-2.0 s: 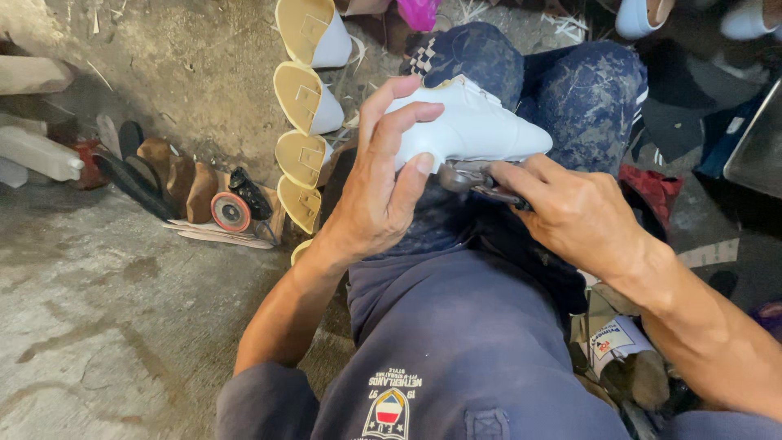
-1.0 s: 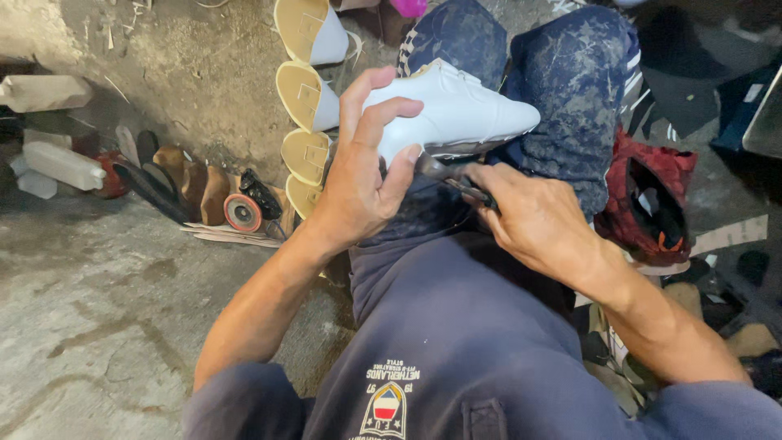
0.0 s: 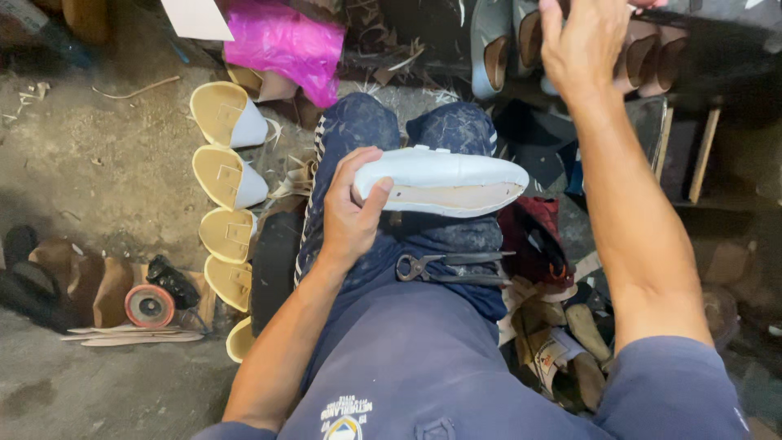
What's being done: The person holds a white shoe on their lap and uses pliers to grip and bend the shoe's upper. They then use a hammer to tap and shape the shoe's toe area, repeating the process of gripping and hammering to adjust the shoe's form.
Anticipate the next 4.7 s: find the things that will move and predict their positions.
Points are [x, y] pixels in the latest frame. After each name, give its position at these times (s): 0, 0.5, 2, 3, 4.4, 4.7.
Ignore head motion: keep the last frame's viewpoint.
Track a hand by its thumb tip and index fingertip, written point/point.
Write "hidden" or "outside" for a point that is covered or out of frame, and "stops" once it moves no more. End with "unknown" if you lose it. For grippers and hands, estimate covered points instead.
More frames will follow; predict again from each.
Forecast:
white strap shoe: [442, 182] [419, 175] [432, 166] [346, 200] [342, 163] [344, 171]
dark metal pliers: [446, 268] [446, 268] [446, 268] [446, 268] [434, 270] [412, 217]
cobbler's hammer with wooden handle: hidden [457, 78] [417, 199] [496, 137] [544, 13] [544, 13]
left hand: [386, 180]/[381, 157] [388, 182]/[375, 154] [400, 190]/[374, 147] [322, 174]/[332, 134] [329, 170]/[312, 113] [315, 185]/[319, 129]

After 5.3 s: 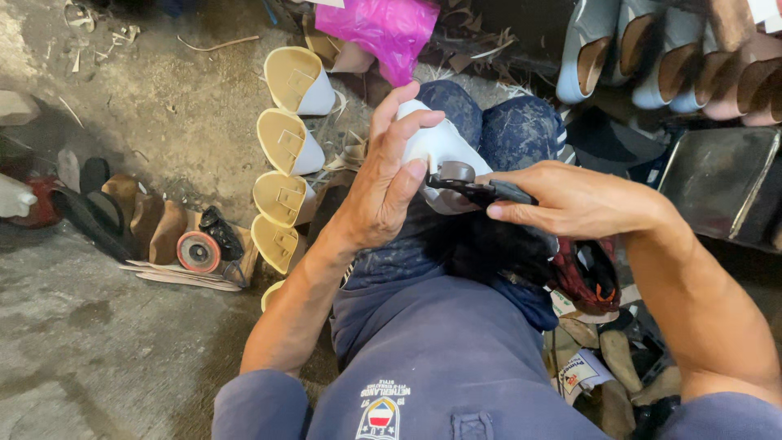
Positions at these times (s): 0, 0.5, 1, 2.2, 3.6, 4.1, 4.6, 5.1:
white strap shoe: [442, 153] [467, 161] [456, 170] [467, 166] [468, 163] [467, 163] [472, 161] [476, 158]
dark metal pliers: [479, 188] [528, 202] [517, 242] [510, 207] [511, 216] [500, 231] [511, 221] [502, 226]
left hand: [418, 164]/[438, 118] [457, 185]/[486, 137] [461, 196]/[483, 160] [455, 181]/[475, 145] [464, 187]/[484, 150] [470, 187]/[487, 157] [470, 187]/[487, 152] [479, 182]/[490, 151]
right hand: [491, 214]/[468, 194] [587, 232]/[561, 192] [552, 278]/[559, 245] [535, 236]/[506, 206] [563, 248]/[532, 202] [520, 256]/[513, 219] [549, 245]/[530, 207] [519, 254]/[508, 212]

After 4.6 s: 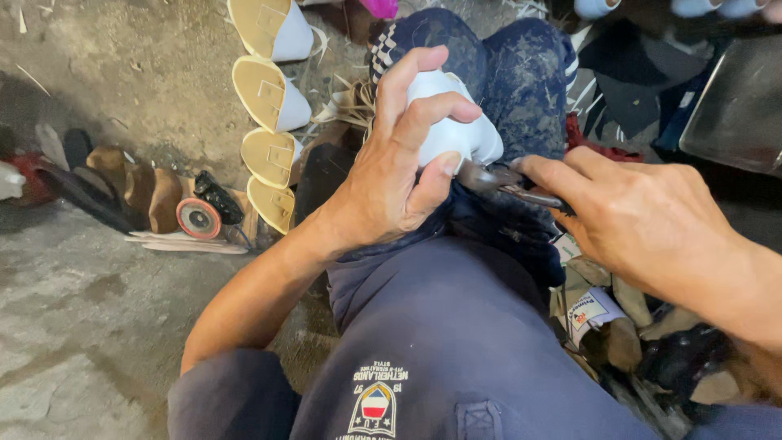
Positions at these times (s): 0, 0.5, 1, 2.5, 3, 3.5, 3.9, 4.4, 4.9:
white strap shoe: [452, 122] [456, 120] [456, 118] [466, 119] [482, 75] [458, 96] [455, 96] [438, 115] [491, 125]
dark metal pliers: [507, 186] [495, 193] [483, 203] [508, 240] stops
cobbler's hammer with wooden handle: hidden hidden hidden hidden [736, 24] [647, 72] [686, 61] [704, 89] [566, 181]
left hand: [452, 156]/[471, 108] [461, 152]/[475, 108] [454, 161]/[471, 108] [499, 126]/[496, 43] [518, 100]/[500, 14] [507, 110]/[488, 24] [497, 108]/[479, 19] [425, 100]/[381, 22] [462, 116]/[439, 80]
right hand: [553, 209]/[531, 165] [519, 219]/[505, 172] [504, 230]/[501, 188] unknown

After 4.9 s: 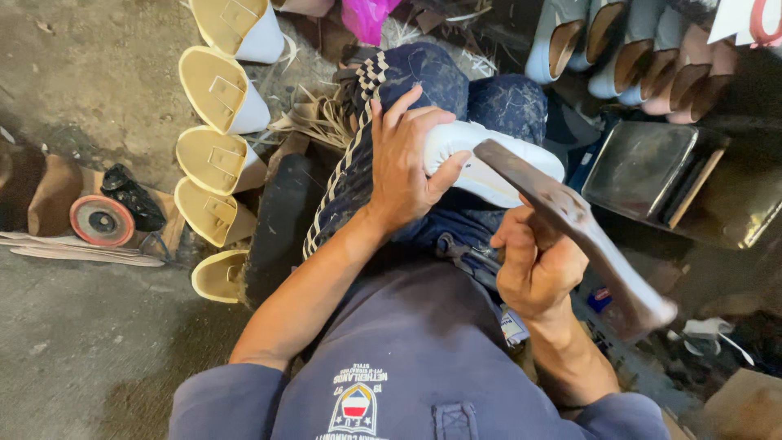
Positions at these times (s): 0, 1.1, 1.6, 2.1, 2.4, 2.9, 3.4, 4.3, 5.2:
white strap shoe: [491, 164] [486, 149] [478, 156] [490, 167] [482, 161] [482, 162] [461, 159] [461, 216] [535, 185]
cobbler's hammer with wooden handle: [565, 218] [508, 210] [557, 198] [701, 178] [526, 160] [680, 166] [507, 161] [663, 191] [640, 234]
left hand: [466, 152]/[450, 117] [470, 141]/[445, 108] [467, 140]/[446, 107] [413, 116]/[440, 69] [401, 118]/[455, 87] [392, 112]/[452, 105] [394, 101]/[447, 69] [629, 123]/[593, 139] [540, 204]/[560, 124]
right hand: [514, 221]/[515, 189] [472, 207]/[500, 200] [491, 217]/[515, 198] [641, 194]/[624, 187] [503, 174]/[489, 179] [624, 172]/[594, 165] [490, 167]/[504, 164] [625, 196]/[619, 183] [620, 220]/[625, 210]

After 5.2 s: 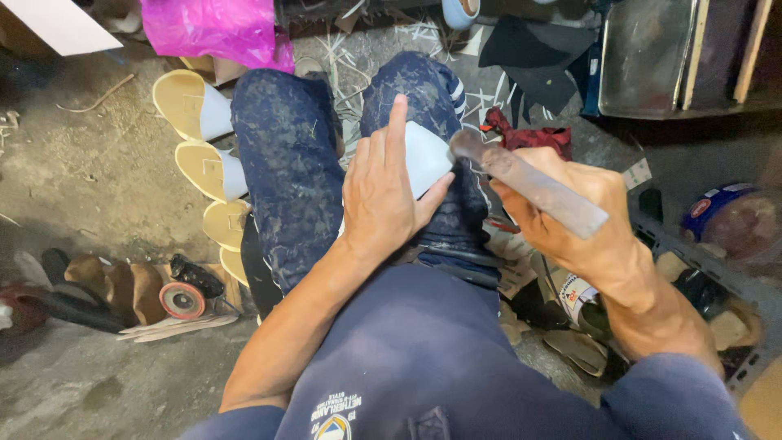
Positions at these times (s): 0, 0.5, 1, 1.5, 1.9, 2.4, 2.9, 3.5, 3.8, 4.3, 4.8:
white strap shoe: [415, 165] [416, 156] [416, 143] [413, 141] [406, 139] [319, 187] [290, 199] [279, 194] [290, 193] stops
cobbler's hammer with wooden handle: [525, 181] [510, 131] [535, 143] [555, 96] [526, 107] [483, 142] [425, 181] [413, 179] [436, 161] [394, 180] [422, 182]
left hand: [443, 177]/[397, 99] [447, 179]/[393, 92] [442, 167]/[396, 85] [447, 160]/[386, 79] [434, 162]/[384, 83] [357, 204]/[307, 163] [328, 217]/[274, 180] [303, 219]/[257, 172] [320, 213]/[270, 162] [312, 210]/[268, 165] [291, 213]/[254, 167]
right hand: [492, 175]/[503, 159] [495, 129]/[461, 99] [496, 167]/[489, 130] [521, 123]/[529, 165] [502, 127]/[515, 156] [455, 169]/[452, 161] [393, 203]/[396, 182] [383, 198]/[402, 244] [393, 183]/[406, 221] [361, 194]/[376, 189] [389, 207]/[402, 226]

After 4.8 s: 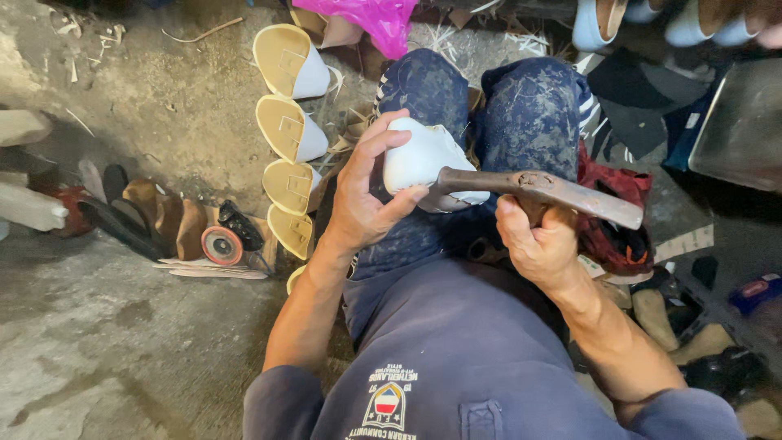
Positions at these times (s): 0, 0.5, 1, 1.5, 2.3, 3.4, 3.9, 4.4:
white strap shoe: [430, 163] [423, 166] [423, 156] [473, 169] [465, 153] [450, 154] [422, 192] [481, 171]
cobbler's hammer with wooden handle: [538, 189] [531, 195] [464, 219] [606, 169] [573, 161] [560, 183] [702, 146] [676, 188]
left hand: [428, 187]/[407, 132] [396, 194]/[379, 140] [396, 188]/[386, 138] [424, 166]/[405, 123] [365, 124]/[429, 81] [354, 110]/[412, 66] outside/[518, 60] [553, 191]/[535, 102]
right hand: [496, 206]/[500, 227] [477, 208]/[493, 207] [458, 205]/[467, 203] [564, 184]/[563, 184] [526, 174]/[512, 203] [517, 188]/[534, 202] [646, 149]/[617, 186] [641, 195]/[631, 183]

